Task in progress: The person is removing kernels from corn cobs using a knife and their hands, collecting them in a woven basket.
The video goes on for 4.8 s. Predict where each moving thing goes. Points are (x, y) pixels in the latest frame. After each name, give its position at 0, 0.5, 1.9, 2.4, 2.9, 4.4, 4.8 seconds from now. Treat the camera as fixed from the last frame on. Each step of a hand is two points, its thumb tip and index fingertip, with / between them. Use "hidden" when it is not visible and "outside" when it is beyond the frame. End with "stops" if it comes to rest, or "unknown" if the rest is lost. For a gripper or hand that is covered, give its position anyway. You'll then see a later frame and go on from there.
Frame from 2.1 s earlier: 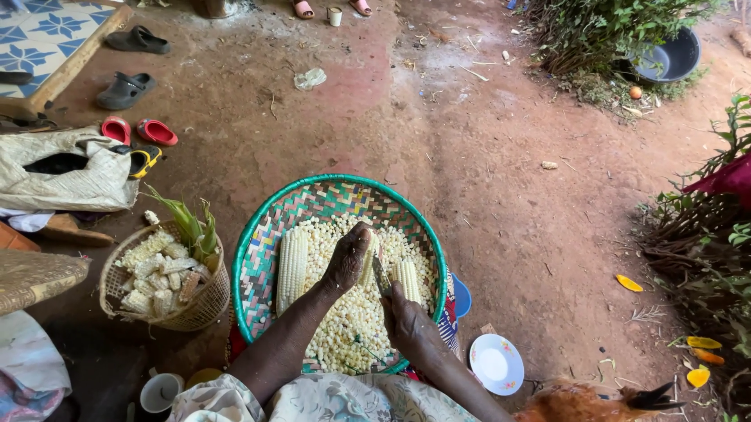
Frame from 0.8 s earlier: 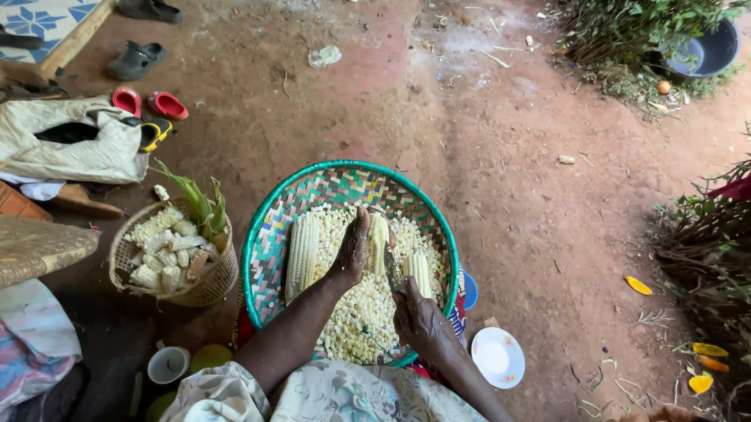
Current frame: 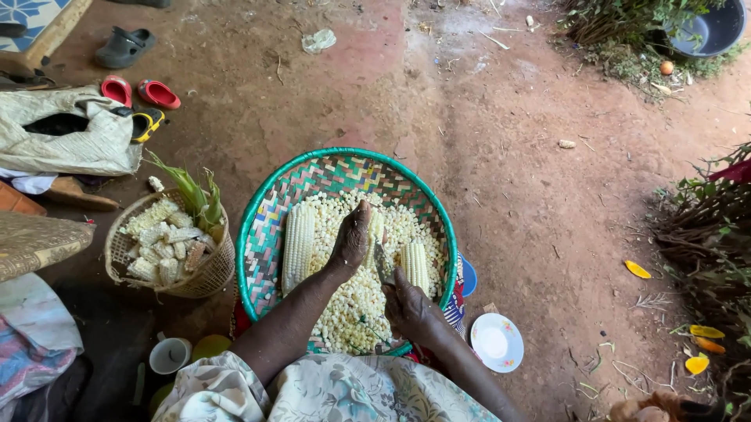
left hand: (364, 206)/(367, 198) (354, 195)/(380, 213) (340, 192)/(370, 208) (354, 200)/(388, 234) (345, 190)/(377, 215) (347, 191)/(380, 221) (350, 194)/(380, 213)
right hand: (387, 299)/(397, 264) (385, 298)/(388, 286) (389, 302)/(392, 291) (385, 294)/(390, 292) (389, 304)/(390, 280) (391, 297)/(394, 277) (395, 298)/(398, 279)

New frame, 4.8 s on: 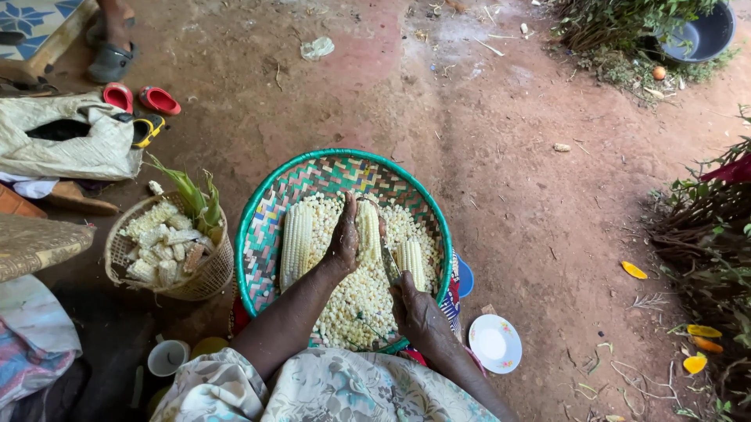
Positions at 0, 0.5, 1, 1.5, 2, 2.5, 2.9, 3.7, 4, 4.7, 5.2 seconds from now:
kitchen knife: (391, 268) (388, 266) (382, 267) (376, 265) (396, 265) (385, 260) (383, 258) (390, 263) (389, 265) (381, 261) (387, 268)
left hand: (347, 195)/(377, 213) (352, 199)/(386, 232) (357, 198)/(384, 241) (371, 198)/(389, 234) (363, 200)/(392, 236) (370, 203)/(389, 244) (373, 202)/(390, 247) (363, 197)/(388, 230) (368, 202)/(388, 241) (363, 198)/(383, 236) (362, 198)/(382, 224)
right hand: (392, 296)/(395, 277) (387, 293)/(394, 296) (383, 295)/(390, 276) (385, 293)/(387, 272) (392, 290)/(397, 292) (385, 290)/(388, 277) (388, 289)/(393, 265) (391, 293)/(398, 293) (389, 295)/(396, 269) (388, 289)/(392, 270) (387, 297)/(391, 292)

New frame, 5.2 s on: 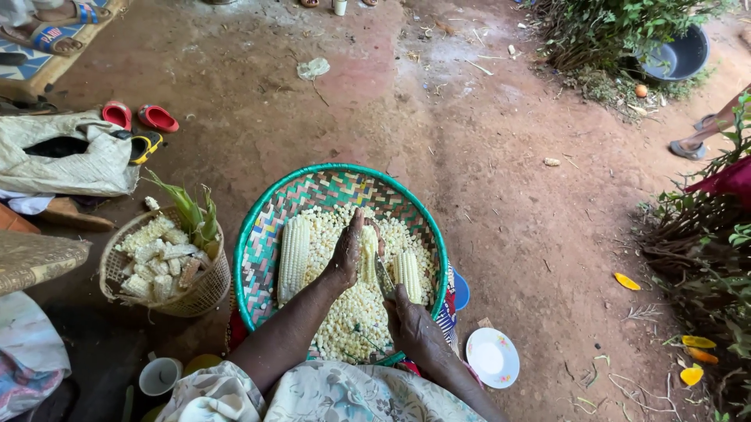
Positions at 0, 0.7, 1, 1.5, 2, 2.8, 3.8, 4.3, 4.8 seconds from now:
kitchen knife: (384, 279) (377, 278) (375, 281) (381, 282) (373, 282) (399, 278) (378, 284) (372, 279) (381, 277)
left hand: (359, 211)/(379, 236) (359, 212)/(378, 254) (355, 218)/(376, 245) (345, 206)/(369, 230) (350, 205)/(373, 236) (354, 211)/(365, 225) (338, 203)/(368, 230) (343, 210)/(368, 230) (346, 209)/(374, 238)
right hand: (384, 308)/(388, 304) (377, 306)/(383, 303) (376, 317)/(389, 283) (383, 313)/(387, 304) (374, 312)/(378, 299) (402, 306)/(408, 300) (380, 315)/(383, 305) (374, 308)/(375, 286) (381, 306)/(385, 304)

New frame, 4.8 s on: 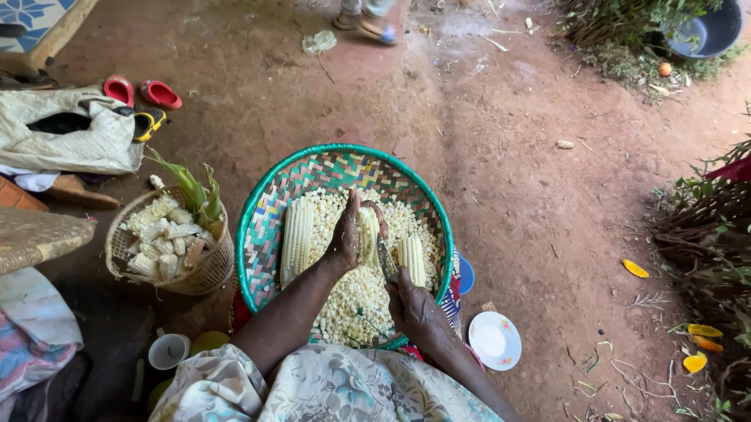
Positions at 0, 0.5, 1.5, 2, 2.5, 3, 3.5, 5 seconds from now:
left hand: (352, 191)/(380, 222) (357, 192)/(384, 226) (354, 192)/(381, 222) (353, 194)/(377, 219) (364, 197)/(387, 219) (366, 200)/(390, 220) (357, 193)/(381, 222) (367, 197)/(387, 228)
right hand: (387, 291)/(391, 289) (382, 288)/(391, 267) (381, 290)/(388, 290) (375, 285)/(383, 308) (399, 289)/(407, 263) (391, 289)/(397, 274) (395, 290)/(398, 291) (393, 291)/(398, 271)

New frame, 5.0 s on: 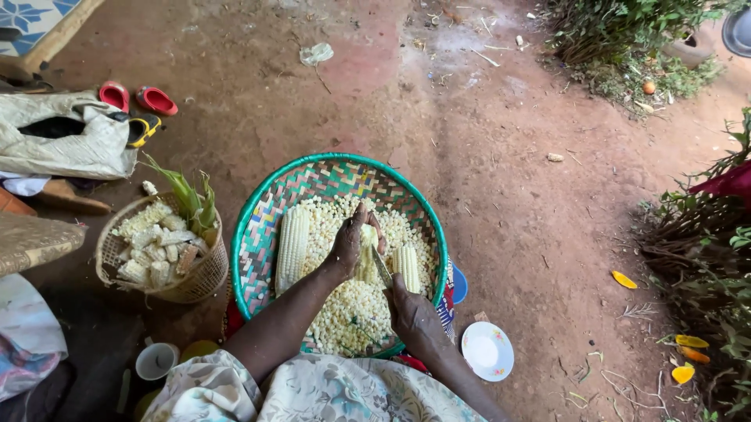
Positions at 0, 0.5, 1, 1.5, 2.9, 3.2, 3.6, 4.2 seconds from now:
partly shelled corn cob: (367, 251) (364, 249) (362, 249) (357, 243) (371, 228) (371, 227) (370, 226) (376, 232)
left hand: (362, 205)/(382, 235) (350, 200)/(373, 231) (354, 200)/(376, 235) (336, 206)/(362, 229) (351, 203)/(386, 232) (351, 207)/(382, 221) (350, 205)/(382, 220) (358, 213)/(392, 239)
right hand: (387, 299)/(392, 279) (390, 306)/(404, 281) (380, 315)/(387, 283) (374, 297)/(378, 282) (381, 294)/(390, 279) (377, 292)/(382, 298) (379, 294)/(395, 277) (384, 297)/(388, 277)

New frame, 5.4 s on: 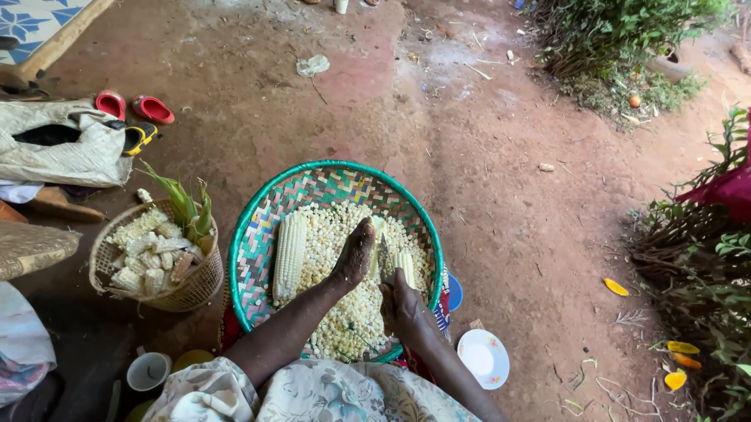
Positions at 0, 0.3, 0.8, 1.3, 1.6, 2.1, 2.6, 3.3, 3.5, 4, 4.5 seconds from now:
partly shelled corn cob: (377, 243) (380, 248) (372, 247) (374, 247) (372, 246) (372, 248) (371, 243) (365, 237) (366, 237) (363, 244) (360, 238)
kitchen knife: (386, 260) (381, 258) (387, 263) (386, 264) (381, 261) (386, 269) (379, 273) (378, 277) (376, 275) (368, 274) (377, 276)
left hand: (371, 227)/(368, 217) (366, 225)/(373, 220) (356, 219)/(385, 221) (367, 224)/(367, 214) (369, 227)/(366, 214) (360, 220)/(367, 214) (358, 223)/(360, 212) (349, 208)/(377, 237) (351, 208)/(380, 242) (343, 215)/(350, 217) (340, 206)/(369, 222)
right hand: (382, 289)/(388, 298) (388, 291)/(390, 277) (384, 295)/(388, 299) (383, 298)/(384, 287) (380, 287)/(381, 303) (385, 303)/(388, 297) (379, 304)/(385, 306) (379, 310)/(397, 285) (376, 308)/(380, 291) (367, 302)/(378, 274) (378, 309)/(380, 303)

